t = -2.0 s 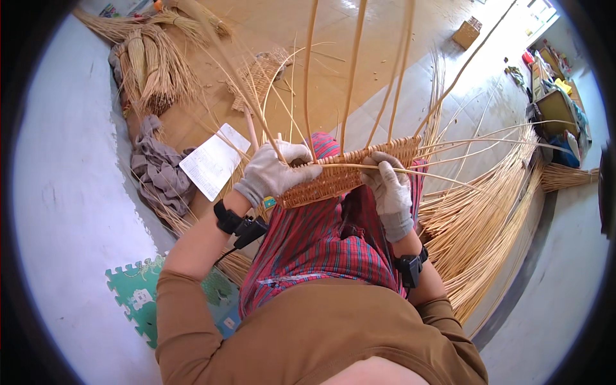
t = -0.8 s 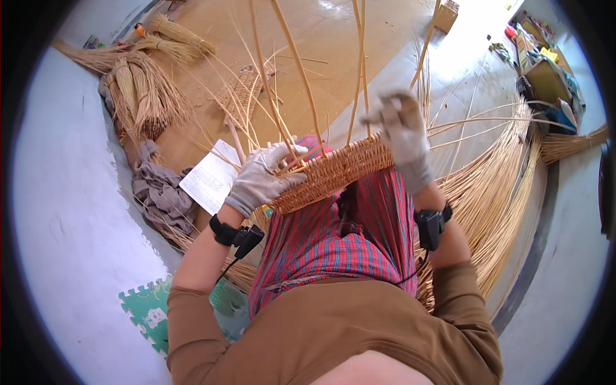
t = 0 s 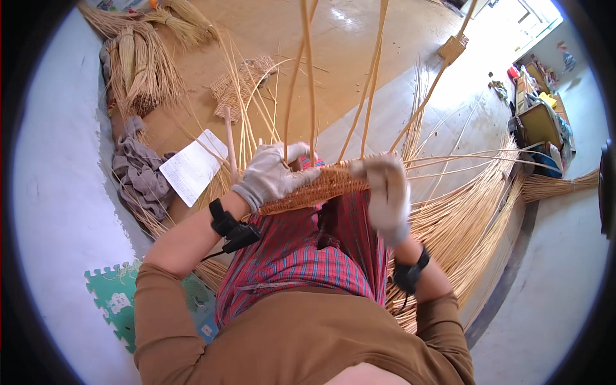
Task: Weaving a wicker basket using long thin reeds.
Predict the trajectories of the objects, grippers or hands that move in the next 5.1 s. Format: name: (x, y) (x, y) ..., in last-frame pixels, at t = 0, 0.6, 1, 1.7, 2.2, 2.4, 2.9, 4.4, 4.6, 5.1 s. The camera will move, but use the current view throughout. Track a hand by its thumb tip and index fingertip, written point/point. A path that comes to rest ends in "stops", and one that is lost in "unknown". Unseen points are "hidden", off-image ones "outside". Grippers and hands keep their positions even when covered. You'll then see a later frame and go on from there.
partly woven wicker basket: (325, 185) (315, 192) (334, 185) (345, 183) (344, 185) (345, 183) (345, 185) (357, 184) (355, 188) (350, 191)
left hand: (318, 175)/(309, 160) (316, 181)/(317, 151) (315, 186)/(318, 160) (344, 177)/(319, 172) (344, 184)/(350, 146) (338, 183)/(347, 148) (335, 187)/(339, 164) (358, 181)/(361, 152) (360, 184)/(362, 158) (374, 179)/(361, 166)
right hand: (372, 166)/(364, 156) (312, 153)/(315, 134) (402, 165)/(402, 158) (371, 229)/(360, 225) (343, 108)/(356, 109) (358, 135)/(362, 125) (432, 163)/(432, 153) (386, 125)/(376, 86) (423, 133)/(415, 100) (427, 161)/(425, 150)

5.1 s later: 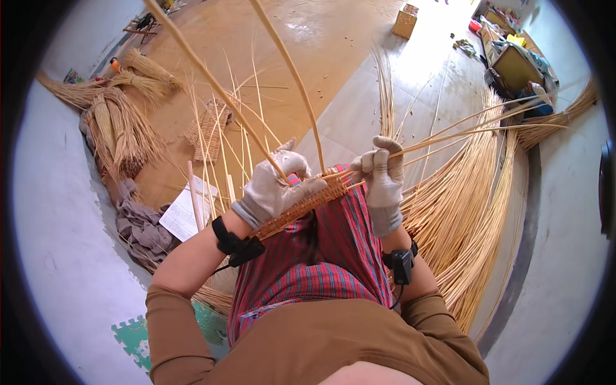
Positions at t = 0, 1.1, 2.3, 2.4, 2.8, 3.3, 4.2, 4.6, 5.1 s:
partly woven wicker basket: (303, 204) (313, 197) (313, 203) (316, 202) (319, 200) (316, 202) (284, 210) (280, 208) (279, 206)
left hand: (323, 186)/(309, 177) (334, 186)/(329, 162) (332, 188)/(313, 160) (331, 191)/(312, 165) (326, 181)/(329, 161) (327, 189)/(328, 161) (290, 155)/(292, 148) (295, 150)/(295, 143) (290, 148)/(291, 141)
right hand: (379, 150)/(374, 139) (304, 131)/(303, 126) (388, 105)/(387, 119) (353, 86)/(358, 105) (288, 119)/(290, 119) (377, 119)/(362, 121) (357, 333)/(358, 333) (350, 322)/(348, 324) (371, 310)/(365, 311)

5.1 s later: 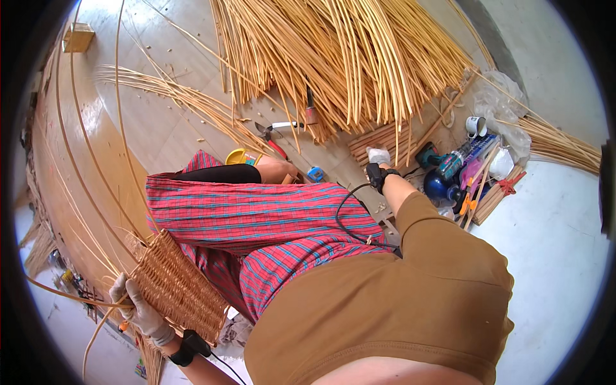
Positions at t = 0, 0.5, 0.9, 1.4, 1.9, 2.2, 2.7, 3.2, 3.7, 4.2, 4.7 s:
short wooden dowel: hidden hidden hidden (317, 163) (242, 180) (242, 181) (245, 177) (248, 177) (256, 158) (265, 156) (271, 162)
left hand: (128, 283)/(124, 279) (129, 283)/(125, 278) (129, 282)/(126, 277) (135, 274)/(130, 269) (143, 266)/(137, 265) stops
right hand: (366, 151)/(365, 155) (362, 142)/(362, 148) (363, 140)/(364, 149) (330, 172)/(330, 178) (275, 206)/(271, 198) (272, 208)/(271, 198) (271, 208)/(273, 191) (278, 214)/(279, 185) (246, 170)/(258, 160) (251, 155)/(253, 154) (250, 154)/(255, 158)

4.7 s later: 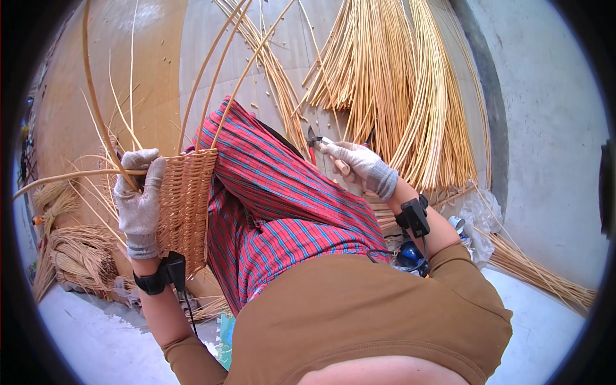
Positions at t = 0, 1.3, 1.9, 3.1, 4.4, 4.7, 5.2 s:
partly woven wicker basket: (183, 207) (186, 205) (184, 209) (185, 201) (175, 216) (175, 222) (177, 227)
short wooden dowel: (339, 162) (343, 137) (121, 113) (127, 125) (111, 145) (108, 151) (107, 157)
left hand: (159, 163)/(153, 156) (164, 162)/(157, 154) (184, 171)/(158, 157) (186, 167)/(158, 140) (173, 164)/(162, 153) (173, 168)/(162, 160) (172, 173)/(160, 167)
right hand: (330, 145)/(325, 151) (335, 144)/(334, 146) (126, 132)/(127, 126) (130, 139)/(139, 139) (177, 69)/(165, 60) (165, 66)/(154, 65) (164, 71)/(151, 73)

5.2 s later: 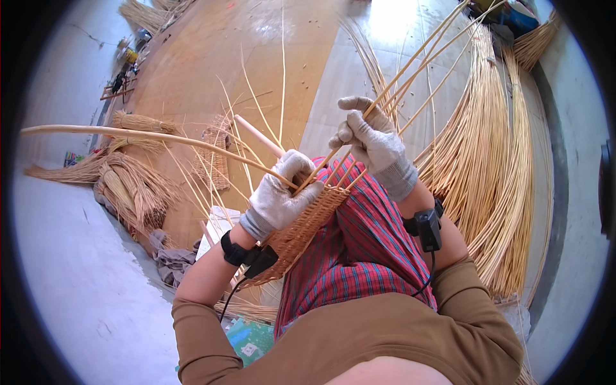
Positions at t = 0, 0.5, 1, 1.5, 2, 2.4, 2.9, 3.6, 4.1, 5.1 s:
partly woven wicker basket: (298, 229) (301, 236) (297, 238) (297, 239) (298, 240) (297, 244) (293, 266) (297, 262) (292, 261) (287, 258)
short wooden dowel: (265, 141) (266, 145) (264, 145) (264, 150) (263, 152) (261, 153) (233, 183) (245, 174) (242, 177) (264, 173)
left hand: (318, 188)/(309, 177) (318, 188)/(312, 182) (319, 190)/(310, 185) (314, 185)/(309, 185) (321, 190)/(310, 187) (321, 193)/(308, 189) (306, 220)/(290, 214) (311, 213)/(299, 207) (296, 203)/(297, 208) (293, 200)/(288, 207)
right hand: (355, 111)/(339, 104) (355, 120)/(342, 112) (355, 120)/(340, 111) (360, 125)/(346, 119) (359, 125)/(345, 122) (355, 124)/(343, 122) (332, 140)/(317, 138) (333, 128)/(324, 131) (338, 127)/(326, 129) (359, 221)/(350, 220)

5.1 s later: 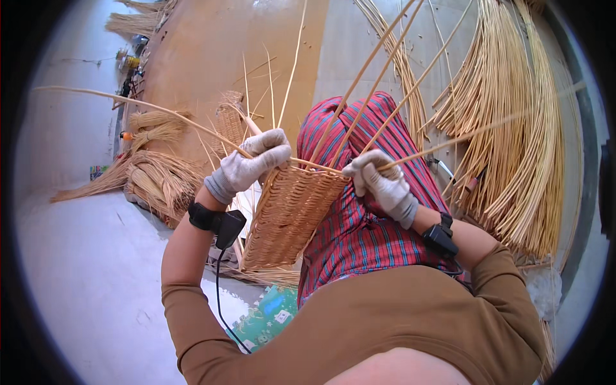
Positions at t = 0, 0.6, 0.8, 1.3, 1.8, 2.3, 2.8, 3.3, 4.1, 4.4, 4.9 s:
partly woven wicker basket: (289, 212) (287, 217) (287, 217) (287, 219) (294, 223) stops
short wooden dowel: (254, 128) (256, 130) (260, 126) (269, 122) (262, 128) (261, 135) (267, 134) (270, 135) (265, 138) (263, 139) (259, 146)
left hand: (287, 149)/(286, 158) (302, 169)/(301, 157) (309, 169)/(304, 156) (316, 173)/(312, 162) (318, 177)/(313, 167) (315, 179)/(307, 170) (320, 184)/(311, 173) (320, 190)/(321, 162) (320, 186)/(317, 162) (321, 183)/(314, 156) (317, 188)/(310, 158)
right hand: (365, 166)/(355, 165) (350, 199)/(341, 193) (352, 200)/(341, 195) (355, 229)/(339, 224) (352, 139)/(363, 128) (315, 167)/(313, 155) (309, 180)/(290, 167) (314, 179)/(300, 170) (266, 94)/(279, 82) (345, 123)/(359, 115) (342, 185)/(348, 188)

